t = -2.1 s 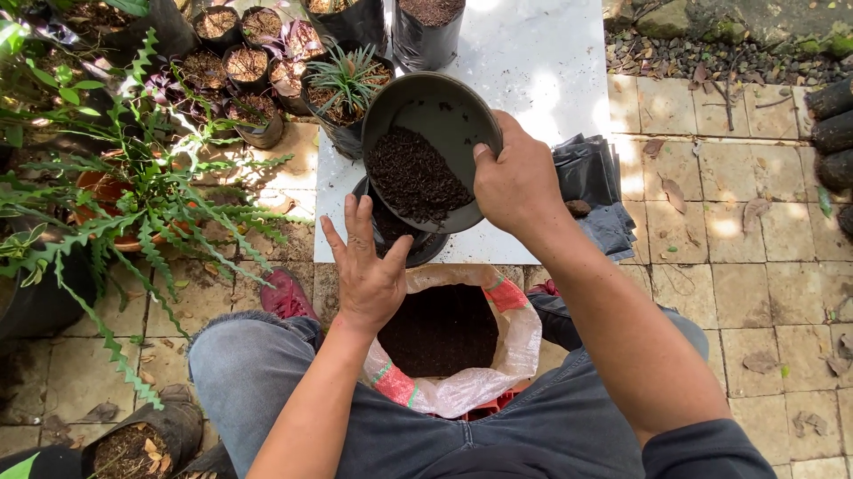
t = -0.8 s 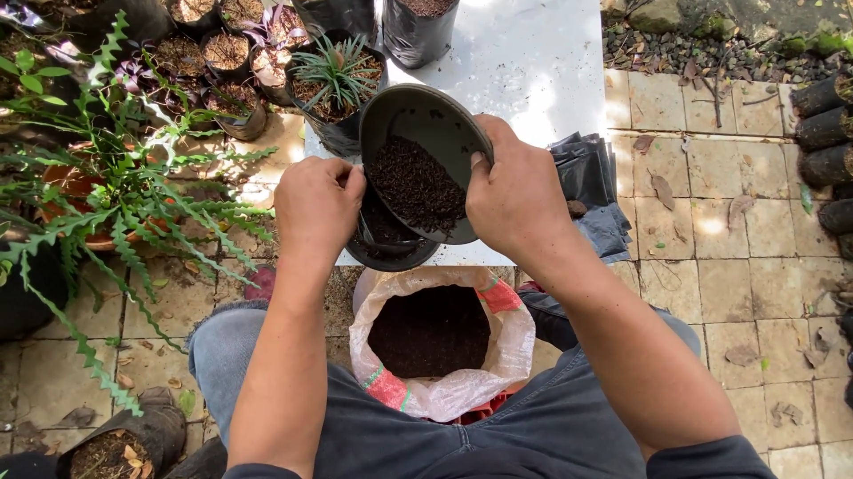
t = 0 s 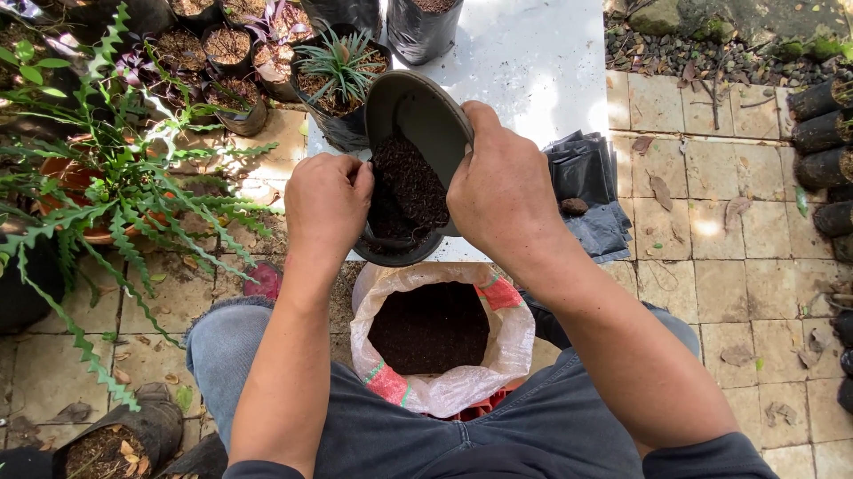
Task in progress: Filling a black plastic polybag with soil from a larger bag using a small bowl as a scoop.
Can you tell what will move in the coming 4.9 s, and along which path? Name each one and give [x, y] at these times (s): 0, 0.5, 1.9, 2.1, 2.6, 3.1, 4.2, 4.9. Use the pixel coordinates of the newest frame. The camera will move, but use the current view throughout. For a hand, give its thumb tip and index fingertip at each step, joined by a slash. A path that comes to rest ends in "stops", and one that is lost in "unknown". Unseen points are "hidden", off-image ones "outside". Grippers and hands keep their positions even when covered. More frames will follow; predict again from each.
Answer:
dark green shallow bowl: [420, 153] [419, 151] [407, 139] [405, 133] [429, 127] [509, 322] [460, 339] [461, 337]
left hand: [364, 166]/[361, 172] [365, 166]/[362, 172] [367, 164]/[356, 183] [365, 164]/[356, 182] [389, 206]/[387, 186] [453, 212]/[393, 189] [458, 221]/[404, 181] [450, 236]/[388, 203]
right hand: [477, 145]/[469, 108] [477, 149]/[470, 105] [466, 169]/[452, 113] [466, 170]/[452, 108] [487, 160]/[485, 94] [549, 303]/[531, 279] [487, 321]/[471, 303] [486, 320]/[471, 302]

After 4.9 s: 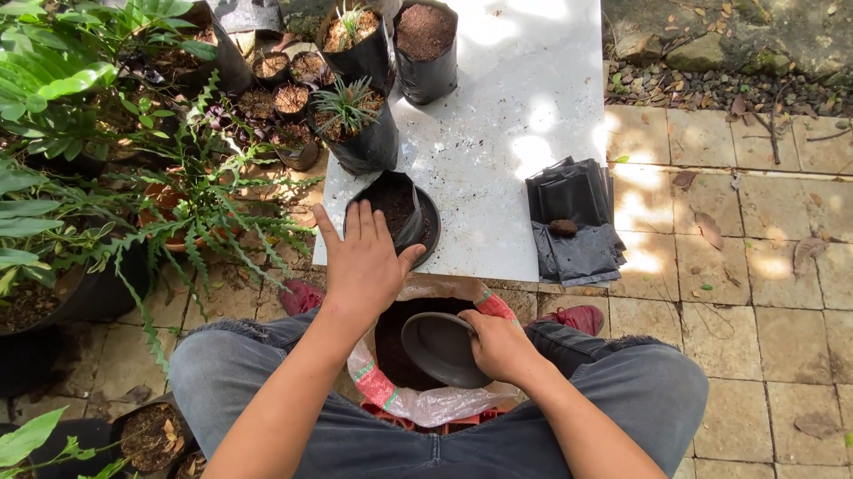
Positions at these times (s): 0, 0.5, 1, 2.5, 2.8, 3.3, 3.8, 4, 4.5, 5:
left hand: [424, 244]/[378, 216] [423, 258]/[405, 229] [424, 235]/[396, 216] [439, 239]/[405, 212] [417, 233]/[409, 232] [423, 243]/[403, 223] [425, 234]/[407, 206] [418, 229]/[379, 205] [420, 206]/[386, 188] [433, 311]/[436, 309]

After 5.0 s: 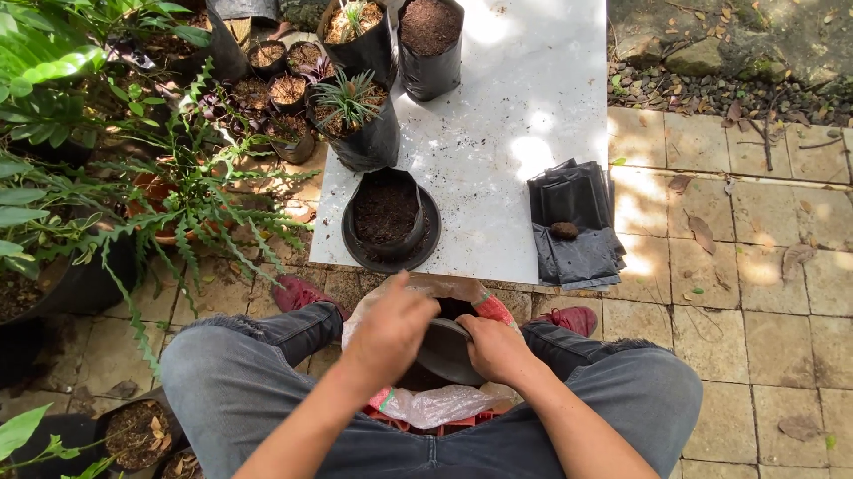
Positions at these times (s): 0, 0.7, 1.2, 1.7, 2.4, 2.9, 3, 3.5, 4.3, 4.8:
dark green shallow bowl: [448, 351] [430, 332] [430, 324] [430, 317] [414, 348] [440, 343] [449, 338] [477, 325] [477, 229] [437, 179]
left hand: [433, 312]/[436, 310] [401, 310]/[403, 303] [400, 312]/[406, 309] [377, 294]/[385, 289] [386, 300]/[387, 299] [382, 296]/[384, 295] [384, 296]/[384, 295] [382, 297]/[382, 294] [384, 296]/[384, 294] [376, 285]/[353, 246]
right hand: [470, 341]/[461, 324] [454, 342]/[447, 321] [463, 337]/[446, 317] [456, 328]/[455, 317] [441, 354]/[422, 334] [466, 328]/[460, 310] [474, 325]/[469, 306] [503, 319]/[505, 301] [515, 231]/[526, 217] [481, 176]/[497, 152]

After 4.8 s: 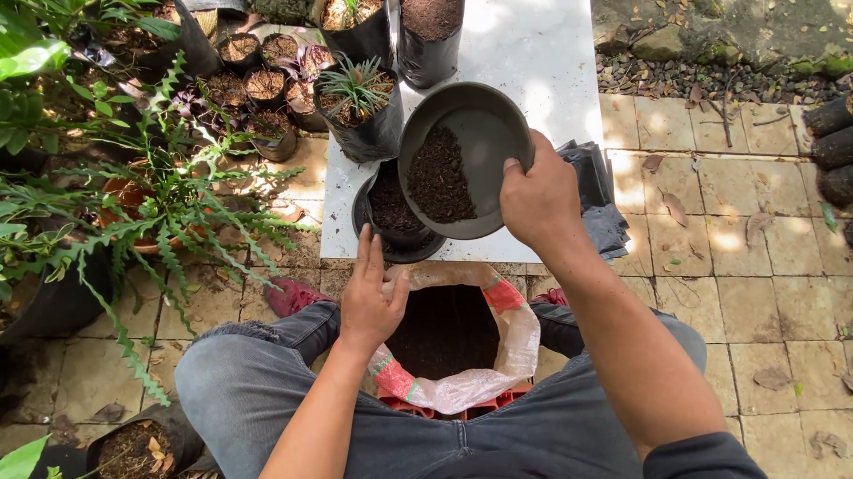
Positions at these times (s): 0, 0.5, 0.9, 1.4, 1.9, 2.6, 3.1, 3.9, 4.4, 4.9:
dark green shallow bowl: [465, 161] [445, 153] [437, 147] [425, 140] [411, 130] [470, 150] [483, 327] [482, 335] stops
left hand: [400, 273]/[376, 235] [405, 274]/[386, 236] [404, 275]/[384, 235] [403, 275]/[384, 234] [403, 274]/[383, 233] [389, 284]/[370, 252] [461, 208]/[400, 193] [459, 219]/[412, 188] [453, 244]/[415, 212] [453, 223]/[407, 193]
right hand: [513, 155]/[523, 131] [494, 150]/[495, 121] [486, 147]/[485, 113] [468, 146]/[467, 110] [454, 146]/[452, 107] [517, 174]/[519, 125] [516, 314]/[497, 291] [507, 320]/[488, 302] stops

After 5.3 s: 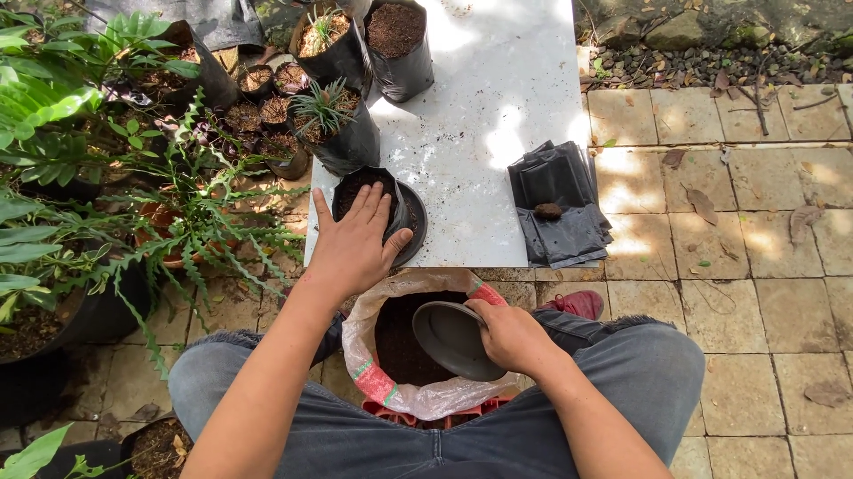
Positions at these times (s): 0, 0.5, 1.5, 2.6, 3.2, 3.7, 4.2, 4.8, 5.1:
dark green shallow bowl: [460, 339] [447, 338] [440, 334] [423, 356] [458, 329] [476, 329] [440, 188] [395, 172] [387, 174]
left hand: [414, 229]/[387, 199] [415, 243]/[398, 215] [396, 244]/[381, 215] [409, 328]/[412, 327] [387, 301]/[391, 298] [364, 288]/[367, 285] [358, 254]/[338, 227] [360, 262]/[331, 225] [362, 263]/[330, 224]
right hand: [483, 325]/[470, 307] [469, 328]/[456, 310] [465, 331]/[455, 317] [442, 359]/[428, 351] [479, 317]/[473, 303] [499, 307]/[495, 296] [474, 178]/[476, 168] [436, 160]/[439, 147] [427, 158]/[429, 144]

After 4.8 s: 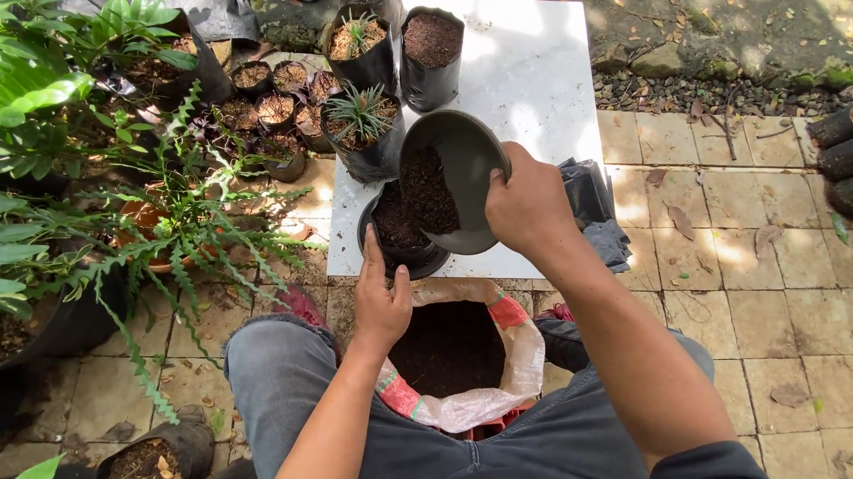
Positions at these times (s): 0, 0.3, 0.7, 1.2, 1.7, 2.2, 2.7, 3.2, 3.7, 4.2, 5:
dark green shallow bowl: [454, 181] [448, 183] [443, 184] [439, 174] [436, 166] [433, 163] [413, 174] [404, 161] [506, 195] [482, 350] [477, 352]
left hand: [399, 269]/[370, 231] [401, 271]/[370, 230] [401, 272]/[371, 231] [399, 271]/[372, 229] [396, 272]/[370, 229] [387, 271]/[366, 231] [382, 269]/[363, 232] [381, 269]/[364, 231] [441, 258]/[413, 224] [451, 234]/[422, 190] [441, 253]/[409, 204]
right hand: [501, 171]/[498, 159] [495, 170]/[491, 155] [486, 172]/[483, 154] [484, 165]/[482, 147] [484, 166]/[481, 142] [476, 162]/[476, 139] [458, 169]/[457, 150] [450, 170]/[449, 149] [553, 208]/[552, 179] [519, 345]/[502, 323] [507, 343]/[489, 320]

